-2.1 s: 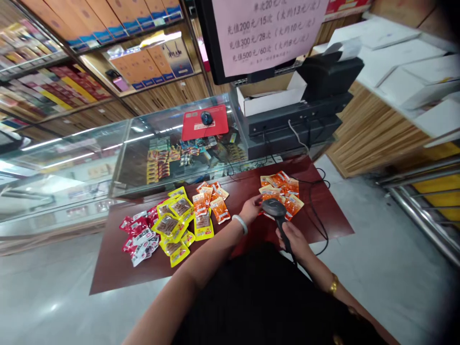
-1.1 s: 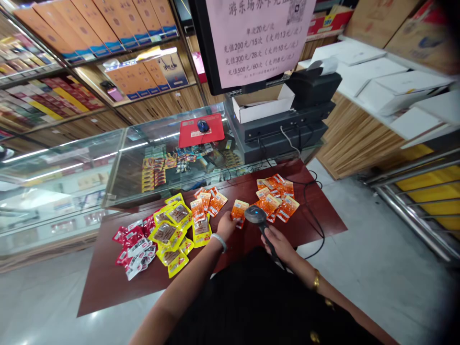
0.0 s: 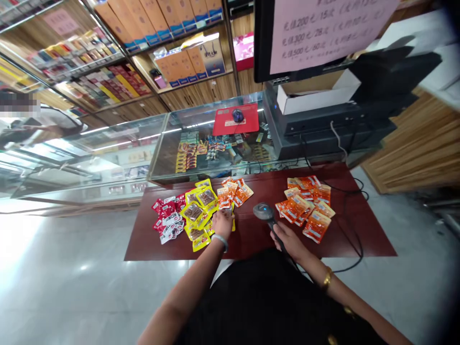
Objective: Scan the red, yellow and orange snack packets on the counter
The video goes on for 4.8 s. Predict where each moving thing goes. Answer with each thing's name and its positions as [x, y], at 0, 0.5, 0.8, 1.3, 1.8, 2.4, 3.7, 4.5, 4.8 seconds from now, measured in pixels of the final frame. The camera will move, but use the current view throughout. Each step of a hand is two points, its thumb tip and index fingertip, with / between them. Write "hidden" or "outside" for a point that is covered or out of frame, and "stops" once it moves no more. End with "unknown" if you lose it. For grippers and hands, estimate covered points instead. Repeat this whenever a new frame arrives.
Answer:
gray handheld barcode scanner: [267, 217] [251, 219] [250, 219] [262, 212] [293, 213] [286, 213] [284, 217] [286, 215] [275, 217]
orange snack packet: [225, 207] [222, 197] [224, 193] [249, 202] [293, 195] [300, 205] [300, 205] hidden hidden
orange snack packet: hidden hidden hidden [231, 190] [231, 190] [232, 191] [268, 204] [293, 210] [293, 210]
orange snack packet: [243, 195] [243, 195] [243, 195] [243, 195] [243, 195] [243, 195] [243, 195] [235, 186] [233, 191]
left hand: [233, 215]/[225, 212] [229, 202]/[221, 198] [228, 203]/[220, 199] [252, 213]/[249, 205] [282, 211]/[279, 207] [253, 207]/[245, 191] [268, 217]/[262, 209] [240, 193]/[232, 188] [233, 200]/[226, 193]
right hand: [274, 225]/[274, 234] [256, 228]/[255, 231] [256, 227]/[256, 232] [269, 221]/[269, 228] [299, 222]/[294, 228] [292, 222]/[291, 231] [291, 228]/[287, 234] [293, 225]/[289, 232] [281, 226]/[279, 233]

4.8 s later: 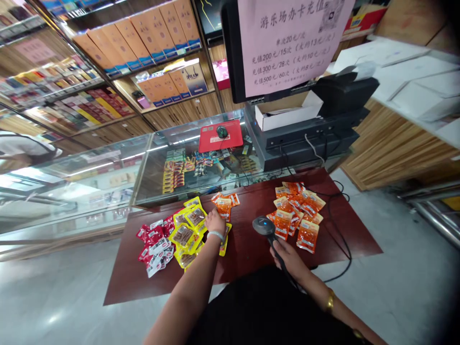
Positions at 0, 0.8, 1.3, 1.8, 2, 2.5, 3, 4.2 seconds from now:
gray handheld barcode scanner: [267, 231] [283, 223] [299, 224] [266, 216] [253, 216] [254, 223] [271, 223] [267, 227]
orange snack packet: [224, 207] [265, 213] [285, 204] [283, 204] [283, 204] [283, 204] [283, 204] hidden
orange snack packet: [234, 199] [234, 199] [234, 199] [234, 199] [231, 200] [238, 209] [253, 202] [290, 183]
orange snack packet: [216, 198] [216, 198] [216, 198] [216, 198] [216, 198] [216, 198] [216, 198] [230, 201]
left hand: [225, 217]/[217, 210] [261, 222]/[259, 223] [285, 217]/[287, 210] [239, 207]/[237, 201] [228, 204]/[225, 197] [234, 208]/[234, 210] [250, 202]/[249, 205] [229, 207]/[223, 206]
right hand: [273, 241]/[273, 248] [291, 233]/[289, 242] [307, 234]/[304, 243] [272, 224]/[273, 233] [259, 222]/[260, 231] [259, 231]/[259, 238] [277, 232]/[278, 241] [272, 237]/[273, 244]

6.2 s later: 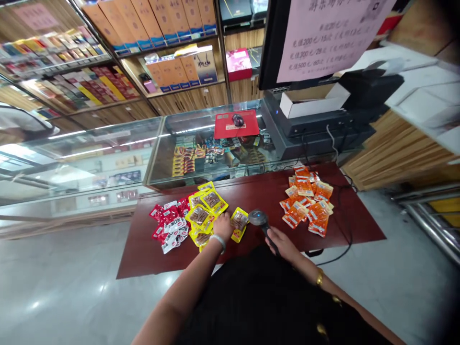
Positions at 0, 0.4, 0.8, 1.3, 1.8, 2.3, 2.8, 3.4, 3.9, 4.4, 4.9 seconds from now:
gray handheld barcode scanner: [261, 222] [263, 220] [277, 199] [285, 184] [279, 190] [267, 201] [273, 202] [284, 192] [296, 192] [279, 199] [265, 205]
yellow snack packet: [239, 223] [246, 224] [257, 200] [267, 184] [271, 180] stops
yellow snack packet: [213, 201] [213, 201] [213, 201] [213, 201] [213, 201] [214, 200] [216, 199] [262, 195] [274, 187] stops
left hand: [236, 227]/[230, 219] [248, 224]/[246, 222] [257, 201]/[256, 201] [269, 186]/[266, 187] [245, 198]/[240, 195] [221, 203]/[204, 192] [218, 203]/[207, 197] [263, 198]/[258, 199] [276, 193]/[272, 192] [222, 208]/[215, 204] [201, 219]/[190, 222]
right hand: [268, 230]/[267, 236] [270, 228]/[267, 231] [284, 207]/[284, 217] [292, 189]/[291, 201] [285, 196]/[286, 206] [273, 208]/[272, 213] [280, 208]/[280, 218] [291, 200]/[289, 210] [304, 198]/[299, 208] [284, 206]/[285, 216] [272, 213]/[271, 219]

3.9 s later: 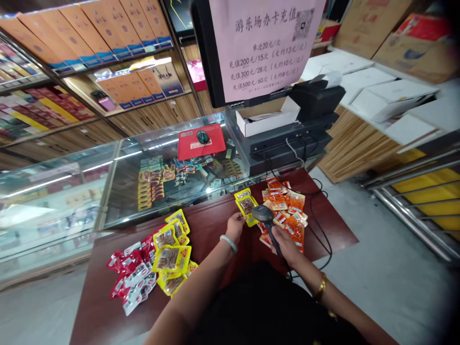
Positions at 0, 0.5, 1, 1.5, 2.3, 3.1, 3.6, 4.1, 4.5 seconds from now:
gray handheld barcode scanner: [265, 218] [249, 230] [235, 240] [237, 242] [265, 231] [230, 246] [197, 256] [189, 254] [223, 241]
yellow snack packet: [171, 259] [171, 256] [169, 261] [206, 247] hidden [244, 233] stops
yellow snack packet: [165, 239] [165, 239] [165, 239] [165, 239] [165, 239] [165, 239] [166, 245] [172, 248] [212, 241]
left hand: [249, 216]/[246, 215] [193, 245]/[185, 240] [169, 264]/[156, 269] [193, 243]/[192, 245] unknown
right hand: [272, 227]/[271, 236] [254, 240]/[257, 248] [241, 250]/[243, 254] [244, 253]/[244, 254] [272, 242]/[272, 248] [237, 256]/[237, 256] [202, 263]/[208, 266] [194, 261]/[200, 263] [230, 251]/[232, 256]

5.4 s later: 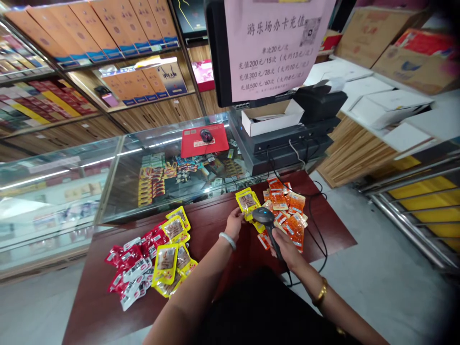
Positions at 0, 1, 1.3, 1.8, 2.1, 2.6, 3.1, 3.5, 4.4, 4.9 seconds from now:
gray handheld barcode scanner: [266, 221] [233, 238] [236, 238] [232, 242] [231, 237] [248, 229] [239, 237] [225, 247] [233, 248] [251, 237]
yellow snack packet: [248, 202] [234, 210] stops
yellow snack packet: [166, 262] [165, 264] [165, 265] [168, 264] [198, 243] [241, 214] [241, 218] stops
yellow snack packet: hidden [156, 303] [156, 303] [156, 303] [156, 303] [156, 303] [156, 303] [153, 300] [214, 252] [246, 228]
left hand: [247, 212]/[244, 208] [171, 261]/[155, 265] [171, 263]/[154, 266] [174, 262]/[161, 264] unknown
right hand: [272, 229]/[272, 238] [239, 247]/[244, 257] [242, 247]/[247, 256] [238, 250]/[243, 259] [238, 246]/[242, 254] [254, 239]/[256, 246] [244, 246]/[249, 255] [232, 257]/[236, 263] [239, 258]/[237, 257] [256, 248]/[257, 254]

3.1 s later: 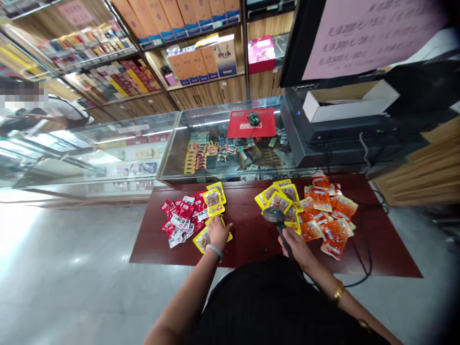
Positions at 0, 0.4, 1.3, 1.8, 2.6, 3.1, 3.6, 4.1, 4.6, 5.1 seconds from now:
gray handheld barcode scanner: [276, 219] [261, 225] [267, 227] [288, 223] [252, 229] [267, 225] [295, 219] [280, 217] [231, 215] [241, 214]
yellow snack packet: [204, 240] [199, 244] [251, 225] [284, 214] [283, 220] stops
yellow snack packet: [221, 230] [221, 230] [221, 230] [221, 230] [224, 226] [247, 221] [277, 200] [286, 198] stops
left hand: [231, 224]/[224, 217] [212, 242]/[193, 240] [252, 226]/[250, 225] [274, 218]/[270, 210] [226, 231]/[219, 230] [251, 225]/[242, 223] [280, 208]/[274, 204] [249, 213]/[244, 213] [217, 204]/[203, 202] [217, 208]/[214, 210]
right hand: [282, 229]/[283, 239] [267, 235]/[268, 242] [274, 237]/[269, 237] [294, 234]/[292, 241] [258, 238]/[256, 237] [274, 236]/[270, 239] [302, 231]/[299, 238] [285, 228]/[284, 236] [236, 220]/[236, 225] [246, 222]/[246, 225]

